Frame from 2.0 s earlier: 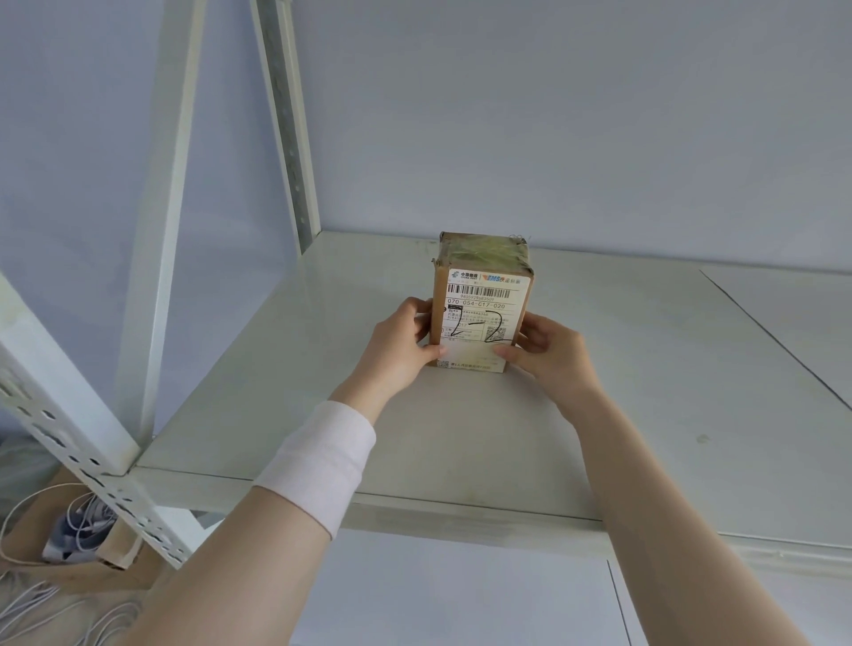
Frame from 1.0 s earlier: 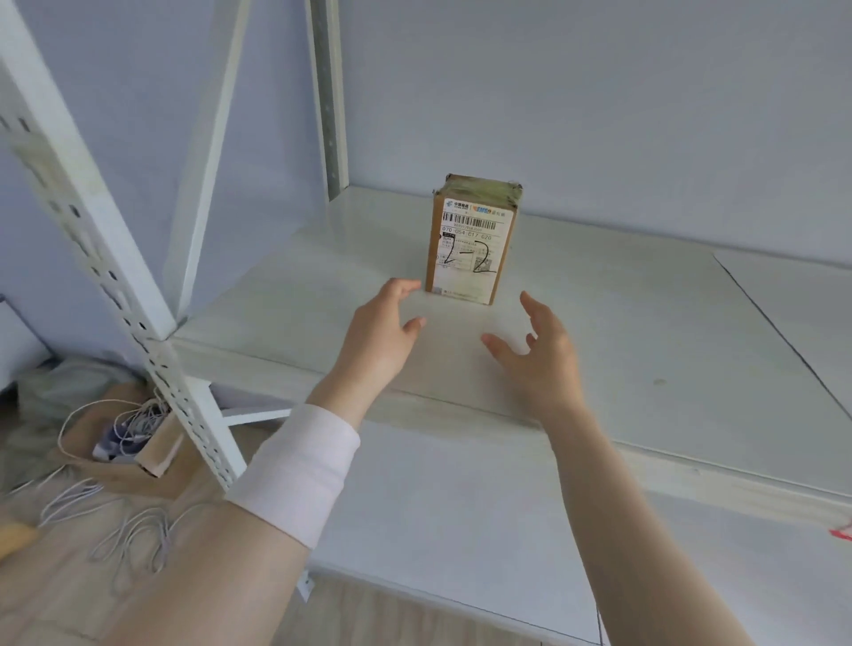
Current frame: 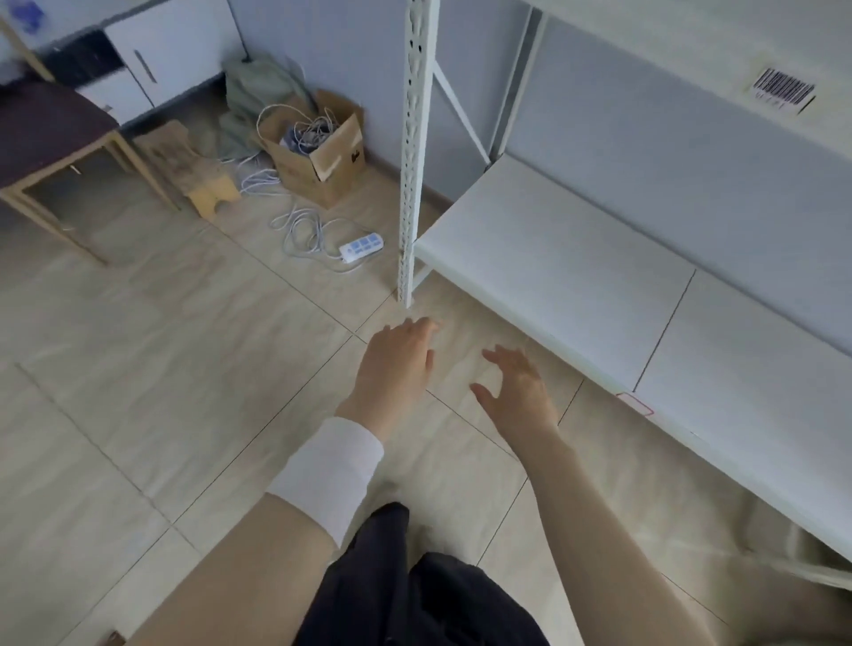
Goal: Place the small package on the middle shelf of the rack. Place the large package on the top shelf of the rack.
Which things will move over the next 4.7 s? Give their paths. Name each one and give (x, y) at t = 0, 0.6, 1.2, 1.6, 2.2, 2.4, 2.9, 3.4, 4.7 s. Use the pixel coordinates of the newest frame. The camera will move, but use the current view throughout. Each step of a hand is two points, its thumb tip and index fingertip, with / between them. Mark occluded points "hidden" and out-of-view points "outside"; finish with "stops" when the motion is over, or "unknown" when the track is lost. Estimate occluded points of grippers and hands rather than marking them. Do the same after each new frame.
left hand: (428, 346)/(436, 319) outside/(316, 614) outside outside unknown
right hand: (475, 380)/(486, 344) outside/(390, 587) outside outside outside outside outside outside outside

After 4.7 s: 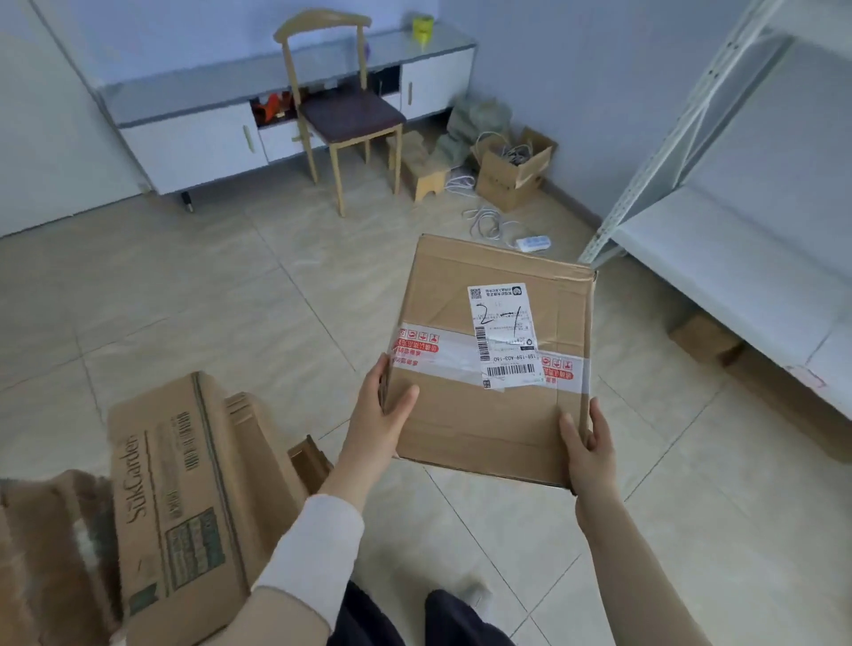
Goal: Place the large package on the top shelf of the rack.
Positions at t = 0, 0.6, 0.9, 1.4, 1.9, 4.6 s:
large flat package with red and white tape: (493, 360) outside outside outside outside outside
left hand: (420, 381)/(388, 346) (812, 323)/(782, 279) outside outside outside outside
right hand: (562, 411)/(591, 394) outside outside outside outside outside

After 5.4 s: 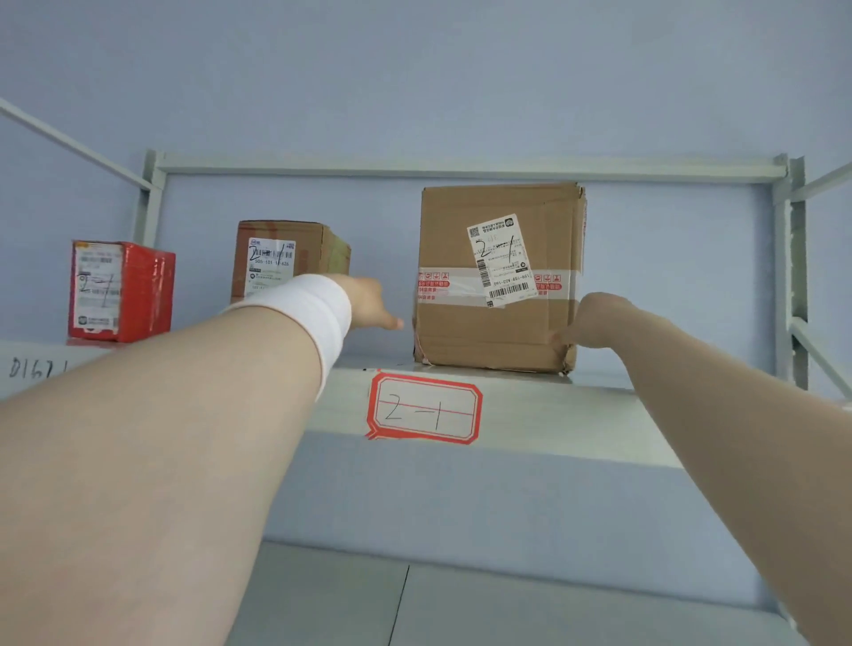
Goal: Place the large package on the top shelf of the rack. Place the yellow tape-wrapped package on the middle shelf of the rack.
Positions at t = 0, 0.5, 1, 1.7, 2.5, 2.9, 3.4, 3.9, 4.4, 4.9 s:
left hand: (404, 322)/(371, 314) (344, 295)/(339, 270) unknown
right hand: (551, 339)/(579, 339) (464, 344)/(496, 314) outside unknown

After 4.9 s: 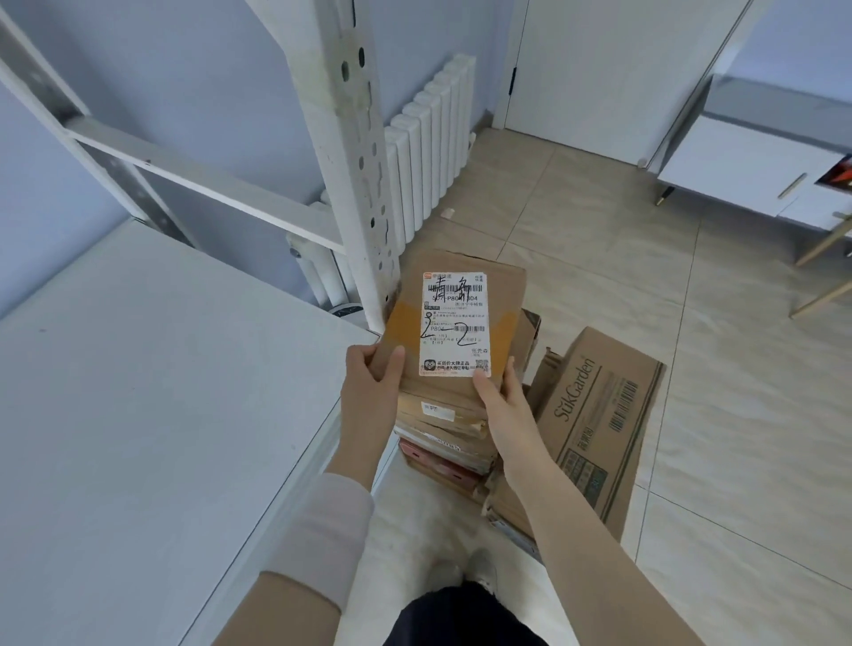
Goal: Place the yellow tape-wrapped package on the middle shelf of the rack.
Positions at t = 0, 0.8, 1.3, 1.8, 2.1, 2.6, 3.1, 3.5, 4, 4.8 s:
yellow tape-wrapped package: (453, 333) outside outside hidden hidden hidden hidden hidden hidden hidden
left hand: (399, 346)/(386, 349) outside outside unknown
right hand: (475, 363)/(508, 350) outside unknown

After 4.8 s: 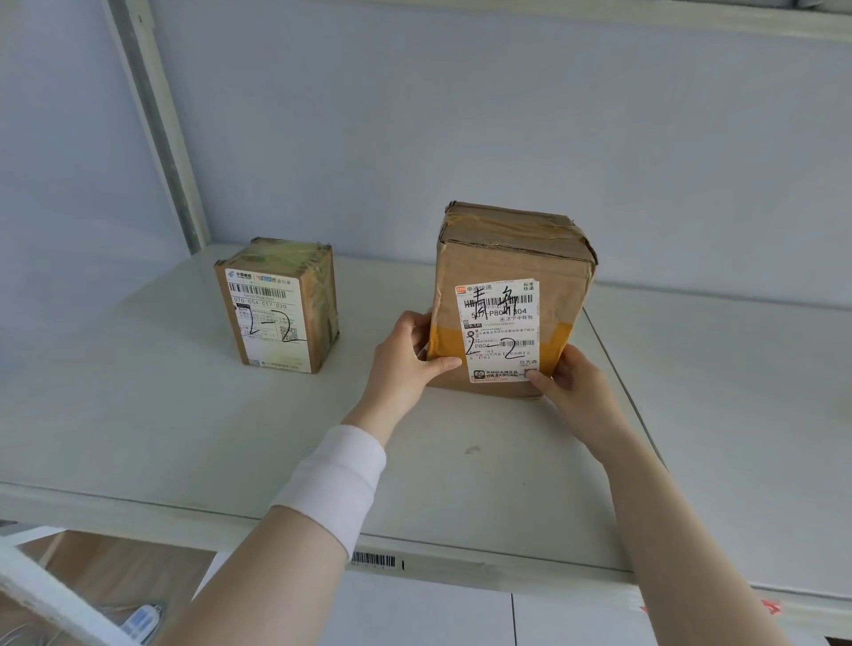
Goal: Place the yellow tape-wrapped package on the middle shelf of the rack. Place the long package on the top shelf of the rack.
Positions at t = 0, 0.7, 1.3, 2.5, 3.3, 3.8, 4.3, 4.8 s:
left hand: (458, 365)/(434, 332) (438, 394)/(405, 350) outside unknown
right hand: (527, 374)/(530, 353) (532, 409)/(585, 359) outside unknown

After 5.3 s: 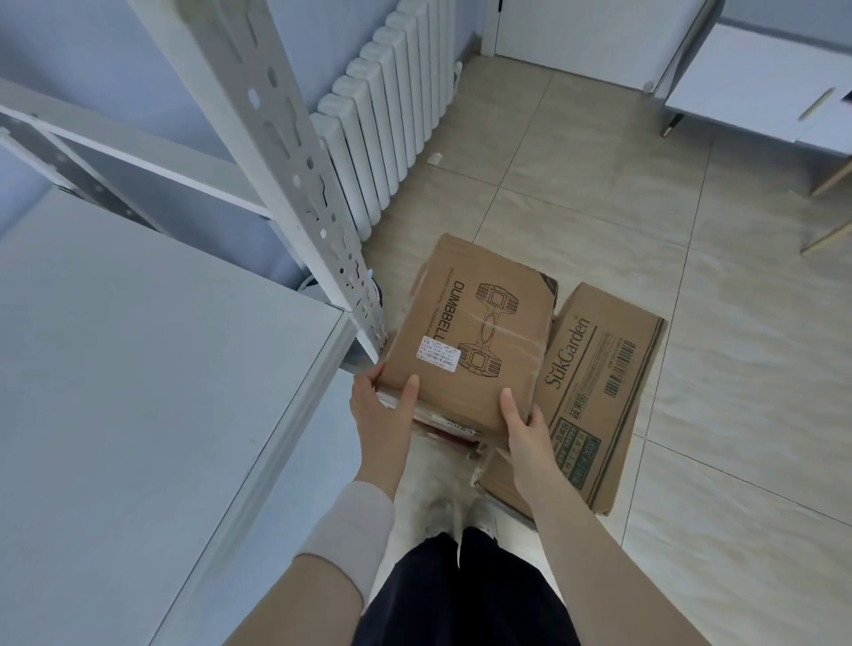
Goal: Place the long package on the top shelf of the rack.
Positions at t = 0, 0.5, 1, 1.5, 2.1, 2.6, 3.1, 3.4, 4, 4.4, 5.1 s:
long cardboard package with dumbbell print: (469, 336) (605, 351) outside outside outside outside hidden hidden hidden hidden hidden
left hand: (414, 377)/(390, 366) (567, 389)/(512, 326) outside outside outside/(818, 482) outside unknown
right hand: (502, 387)/(515, 392) (633, 448)/(618, 434) outside outside outside outside unknown

